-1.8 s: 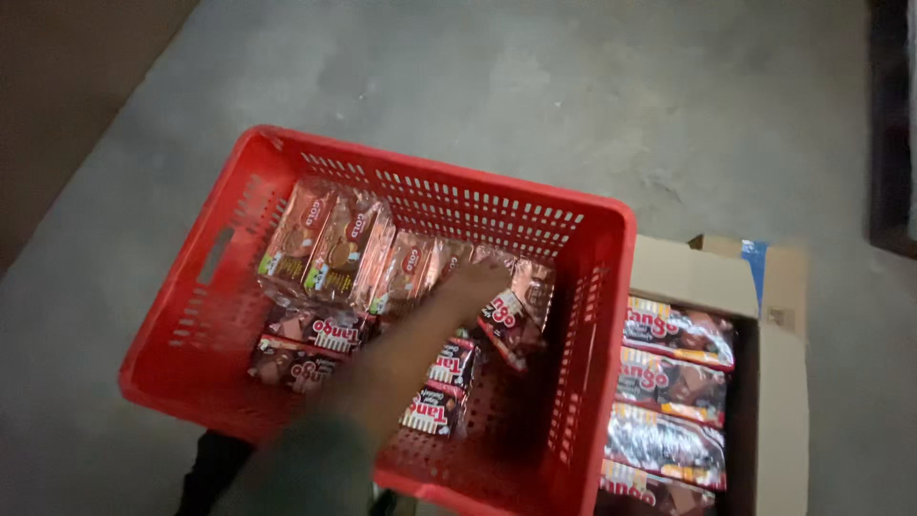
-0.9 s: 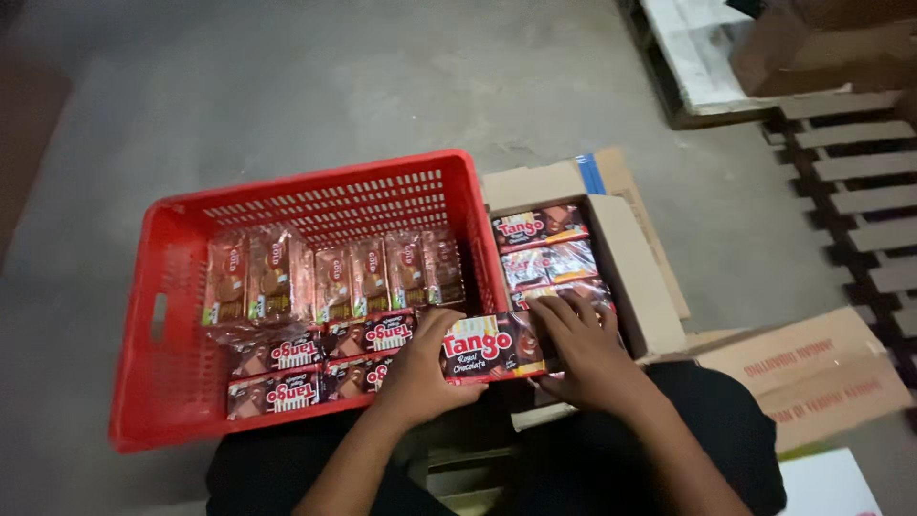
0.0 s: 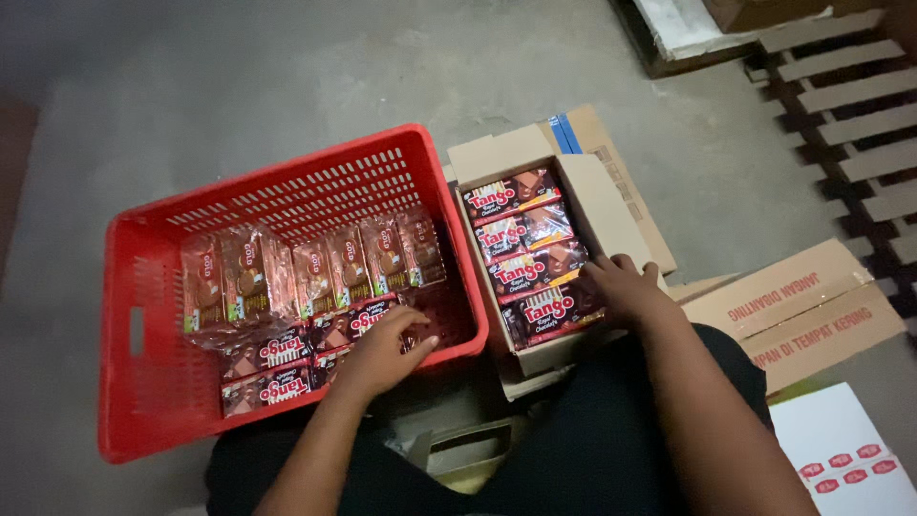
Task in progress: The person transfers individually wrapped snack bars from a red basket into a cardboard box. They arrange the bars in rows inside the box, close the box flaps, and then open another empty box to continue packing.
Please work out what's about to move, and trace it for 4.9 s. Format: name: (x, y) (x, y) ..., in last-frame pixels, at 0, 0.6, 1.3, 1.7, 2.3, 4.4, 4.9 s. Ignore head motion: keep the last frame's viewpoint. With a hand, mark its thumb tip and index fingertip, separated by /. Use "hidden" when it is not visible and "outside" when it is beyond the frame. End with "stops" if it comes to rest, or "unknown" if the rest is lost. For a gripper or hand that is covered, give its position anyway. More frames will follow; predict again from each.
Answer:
Tango chocolate wafer pack: (355, 324) (355, 324) (355, 324) (355, 324) (355, 324) (367, 326) (336, 293)
left hand: (435, 347)/(430, 331) (431, 353)/(431, 334) (435, 349)/(434, 334) (436, 348)/(434, 333) (437, 345)/(435, 334) (363, 340)/(354, 313) (347, 308)/(338, 314)
right hand: (597, 327)/(588, 285) (569, 334)/(569, 294) (534, 325)/(564, 289) (515, 320)/(545, 269) (509, 335)/(502, 288) unknown

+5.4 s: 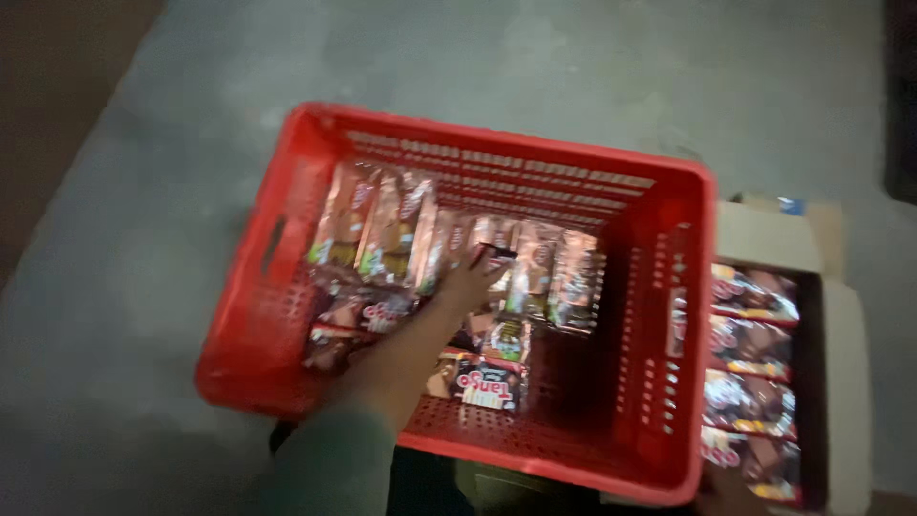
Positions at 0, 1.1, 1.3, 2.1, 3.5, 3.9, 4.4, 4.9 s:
Tango chocolate wafer pack: (487, 272) (683, 468) (725, 507) (815, 375) (771, 296) (772, 294) (765, 294) (766, 298)
left hand: (475, 306)/(509, 299) outside/(670, 425) outside/(713, 456) (527, 478)/(534, 445) (517, 466)/(512, 447) (530, 479)/(521, 450) (539, 486)/(538, 458) (554, 445)/(555, 431)
right hand: (675, 492)/(665, 470) outside/(768, 450) outside/(779, 489) (839, 451)/(880, 382) (701, 342)/(729, 300) (702, 330)/(715, 288) (706, 330)/(717, 298) (704, 406)/(691, 373)

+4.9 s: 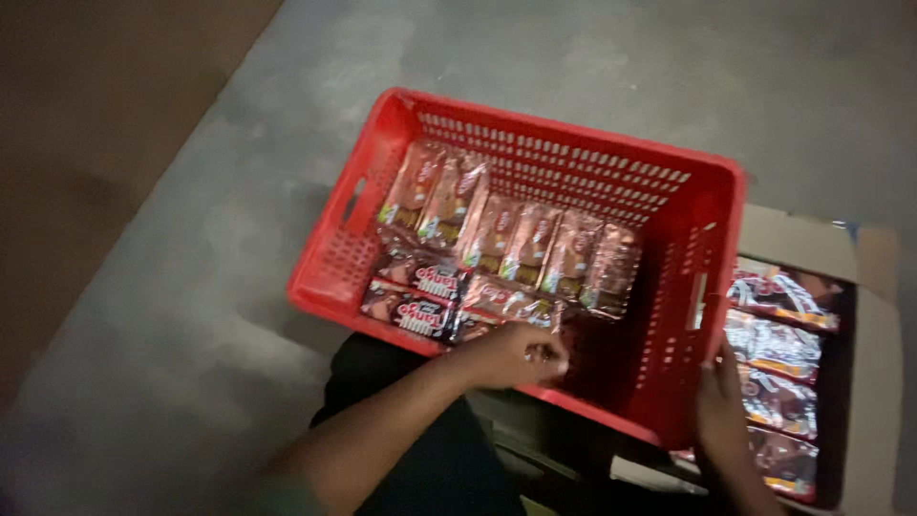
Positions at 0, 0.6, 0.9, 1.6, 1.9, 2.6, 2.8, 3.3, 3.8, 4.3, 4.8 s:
Tango chocolate wafer pack: (484, 335) (484, 335) (515, 358) (534, 299) (522, 310) (536, 254) (558, 295) (613, 417) (836, 410) (768, 345) (772, 345)
left hand: (562, 370)/(566, 368) (516, 335)/(537, 321) (520, 383)/(565, 362) (554, 274)/(547, 267) (502, 292)/(538, 272) (496, 284)/(527, 231) (526, 340)/(527, 253) (569, 462)/(598, 372) (549, 449)/(570, 394) (558, 435)/(565, 403) (572, 447)/(570, 411)
right hand: (705, 367)/(699, 342) (721, 378)/(726, 360) (729, 388)/(738, 361) (723, 381)/(731, 360) (724, 379)/(730, 362) (709, 369)/(712, 353) (696, 374)/(724, 349) (631, 470)/(660, 400) (837, 491)/(886, 429) (781, 394)/(807, 347) (721, 380)/(797, 357)

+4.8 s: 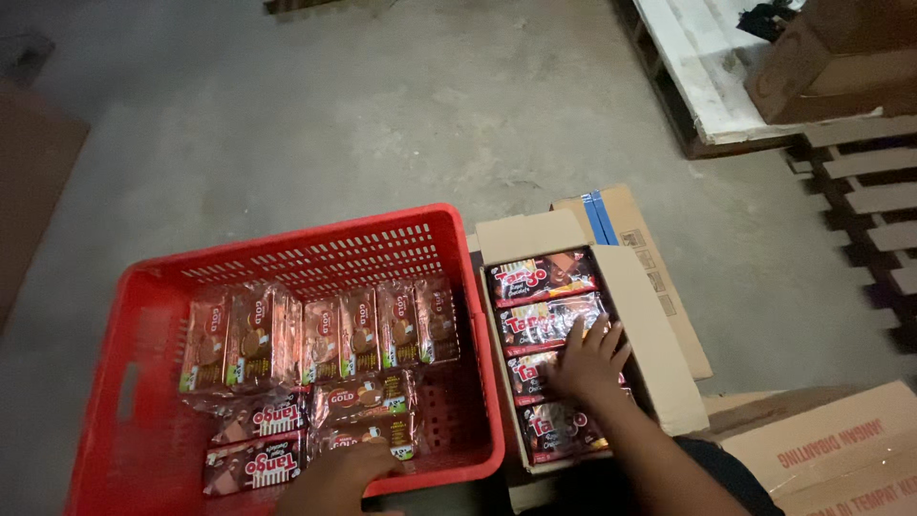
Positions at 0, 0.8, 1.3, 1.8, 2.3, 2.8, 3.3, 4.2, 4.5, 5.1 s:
Tango chocolate wafer pack: (254, 467) (254, 467) (254, 467) (254, 467) (254, 467) (254, 467) (254, 467) (254, 467) (260, 458) (312, 453)
left hand: outside/(405, 485) outside/(405, 485) outside/(411, 477) (406, 507)/(401, 487) (405, 503)/(394, 481) (377, 494)/(387, 457) (305, 428)/(303, 435) (330, 443)/(341, 428) (339, 437)/(347, 427) (347, 466)/(356, 418)
right hand: (539, 370)/(579, 321) (518, 343)/(564, 306) (515, 341)/(534, 299) (537, 363)/(557, 321) (529, 385)/(533, 362) (522, 414)/(521, 396) (559, 384)/(556, 371) (590, 386)/(583, 360) (582, 408)/(574, 374) (532, 409)/(530, 395)

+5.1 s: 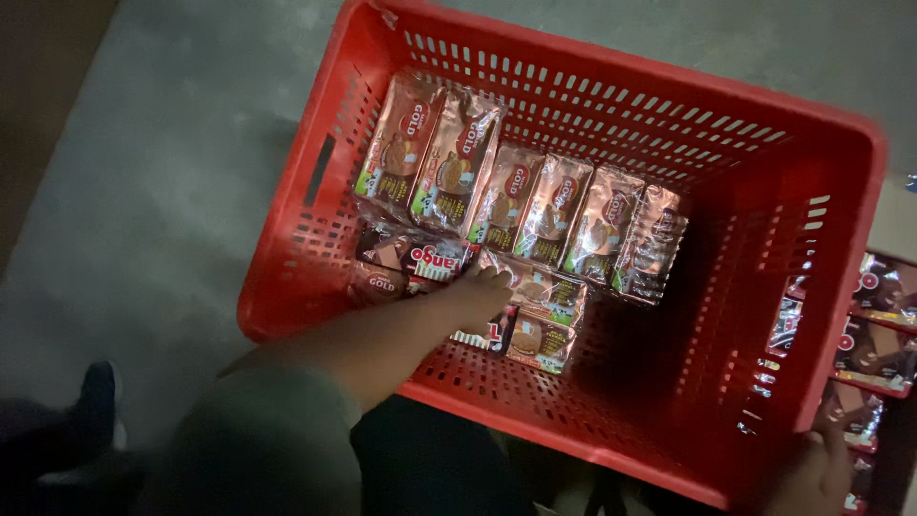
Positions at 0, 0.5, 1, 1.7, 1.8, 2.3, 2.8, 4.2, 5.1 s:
Tango chocolate wafer pack: (461, 318) (515, 295) (550, 312) (543, 306) (559, 298) (680, 424) outside (865, 434) (866, 432)
left hand: (487, 345)/(508, 300) (527, 263)/(526, 244) (497, 317)/(496, 300) (492, 334)/(520, 278) (504, 337)/(514, 290) (566, 456)/(598, 386) outside/(690, 493) (652, 490)/(630, 420) (657, 493)/(625, 419)
right hand: (804, 454)/(783, 422) (807, 448)/(783, 436) (811, 451)/(792, 426) (799, 431)/(780, 416) (790, 422)/(787, 402) (787, 441)/(778, 408) outside/(792, 512) (745, 421)/(855, 404) (785, 406)/(879, 403)

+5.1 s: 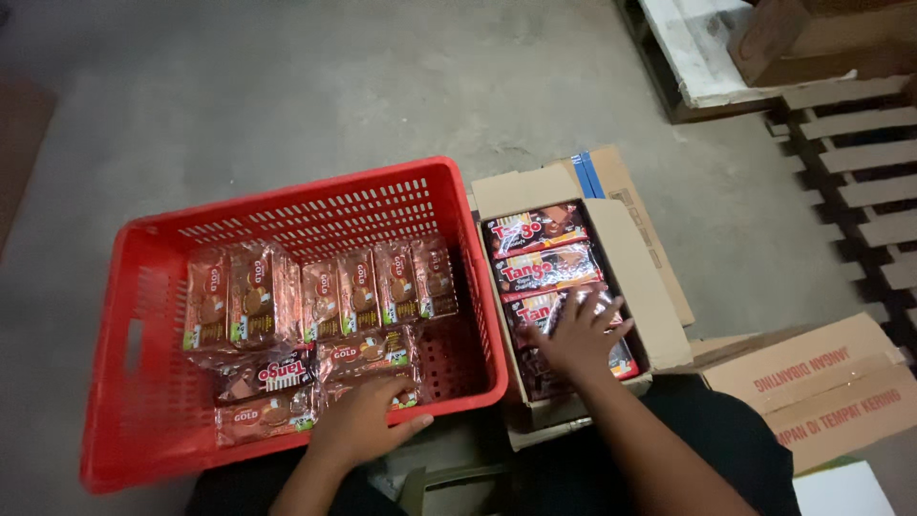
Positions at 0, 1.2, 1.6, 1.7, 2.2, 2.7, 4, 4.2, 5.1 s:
Tango chocolate wafer pack: (265, 376) (265, 376) (265, 376) (265, 376) (274, 380) (336, 353) (372, 357) (376, 363) (323, 358)
left hand: (430, 424)/(410, 393) (413, 425)/(410, 411) (315, 384)/(327, 366) (305, 381)/(332, 358) (320, 384)/(349, 349) (368, 372)/(374, 322) (333, 354)/(372, 321) (346, 366)/(375, 320) (292, 411)/(292, 336)
right hand: (526, 328)/(579, 295) (511, 339)/(506, 332) (553, 324)/(554, 350) (553, 326)/(554, 354) (562, 332)/(563, 350) (565, 331)/(565, 354) (560, 330)/(561, 359) (559, 330)/(560, 362) (524, 324)/(521, 349)

